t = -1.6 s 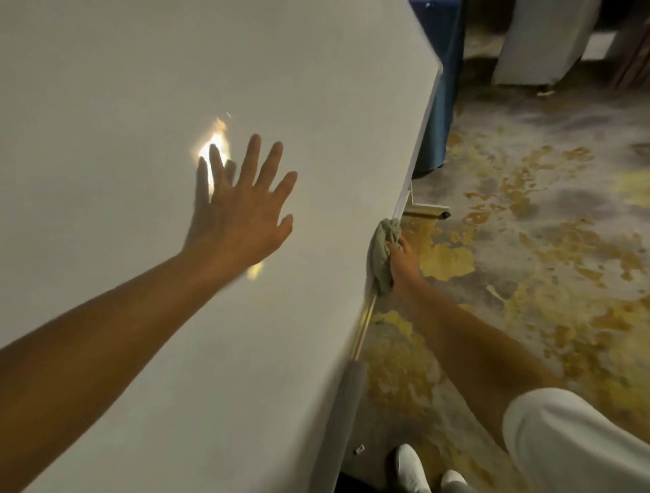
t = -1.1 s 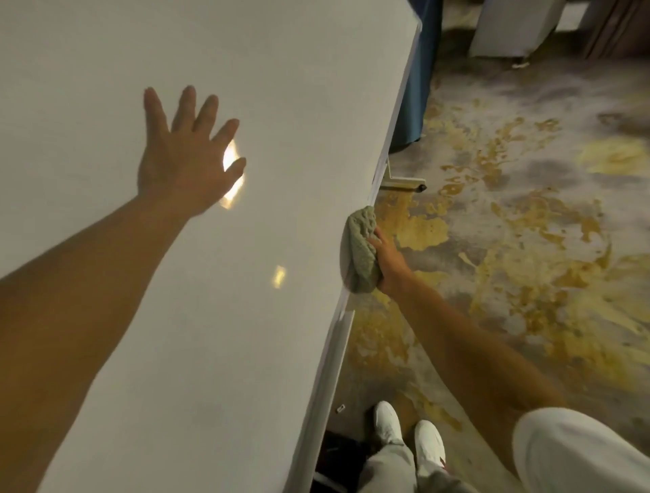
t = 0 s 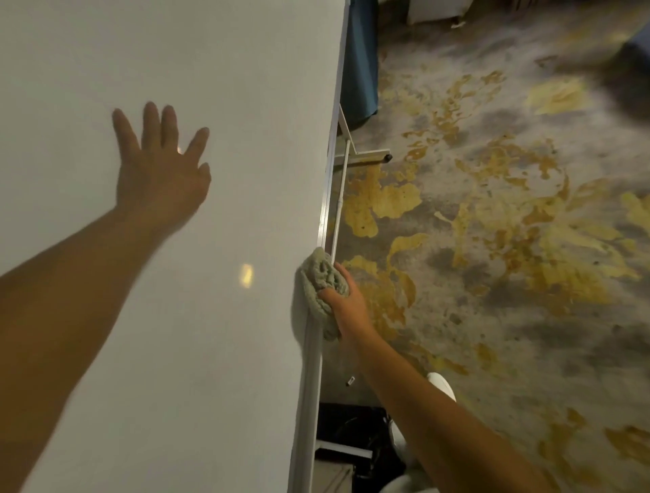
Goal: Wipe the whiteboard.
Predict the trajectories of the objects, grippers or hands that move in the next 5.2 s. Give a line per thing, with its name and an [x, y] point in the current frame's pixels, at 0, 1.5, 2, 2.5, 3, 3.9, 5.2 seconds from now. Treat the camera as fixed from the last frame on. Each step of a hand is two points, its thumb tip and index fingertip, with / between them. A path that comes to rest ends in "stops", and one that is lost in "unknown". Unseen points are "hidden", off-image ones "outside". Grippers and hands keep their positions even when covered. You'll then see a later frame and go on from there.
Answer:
green cleaning rag: [323, 289] [298, 362] [291, 403] [266, 488] outside [213, 479] [261, 439]
left hand: [205, 161]/[200, 122] [195, 249]/[184, 201] [163, 319]/[138, 266] [151, 323]/[131, 270] [152, 325]/[135, 271] outside outside
right hand: [319, 293]/[328, 266] [294, 376]/[301, 347] [286, 423]/[296, 387] outside/[276, 462] outside outside/[195, 487] [290, 477]/[276, 485]

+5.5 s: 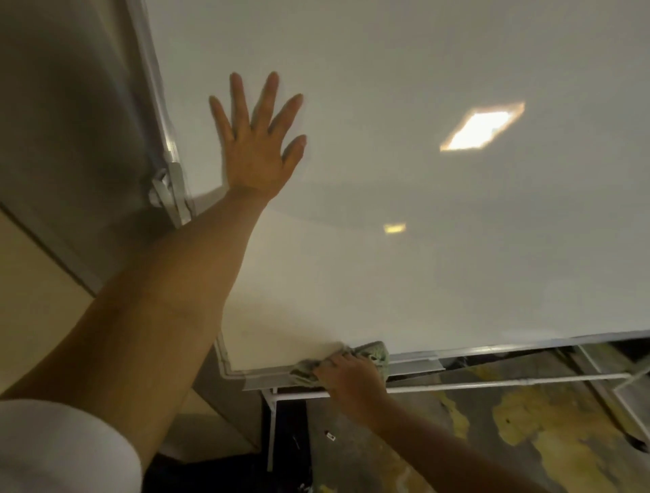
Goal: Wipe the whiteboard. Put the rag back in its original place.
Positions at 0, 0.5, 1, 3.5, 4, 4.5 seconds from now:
green cleaning rag: [343, 364] [426, 358] [329, 353] outside outside outside
left hand: [299, 131]/[285, 88] [309, 134]/[287, 94] [303, 135]/[282, 92] outside outside outside
right hand: [332, 389]/[328, 381] [410, 370]/[406, 361] [333, 356]/[325, 346] outside outside outside

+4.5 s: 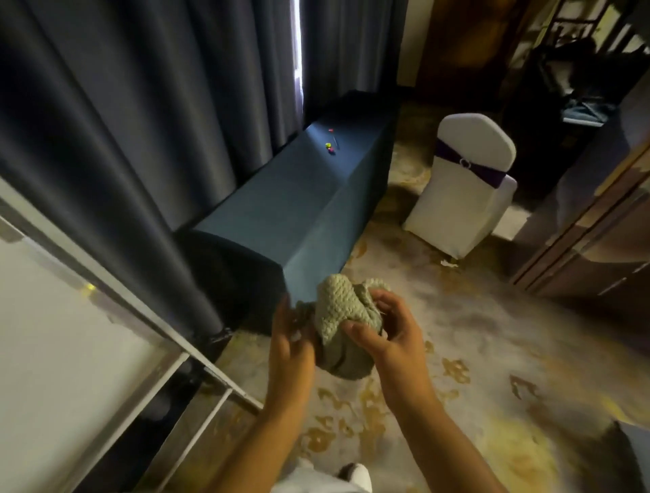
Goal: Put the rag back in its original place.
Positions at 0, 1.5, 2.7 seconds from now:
green cleaning rag: [345, 325] [253, 194] [268, 215]
left hand: [313, 321]/[300, 288] [244, 192]/[233, 199] [279, 225]/[256, 208]
right hand: [344, 328]/[363, 294] [253, 189]/[252, 178] [269, 216]/[261, 207]

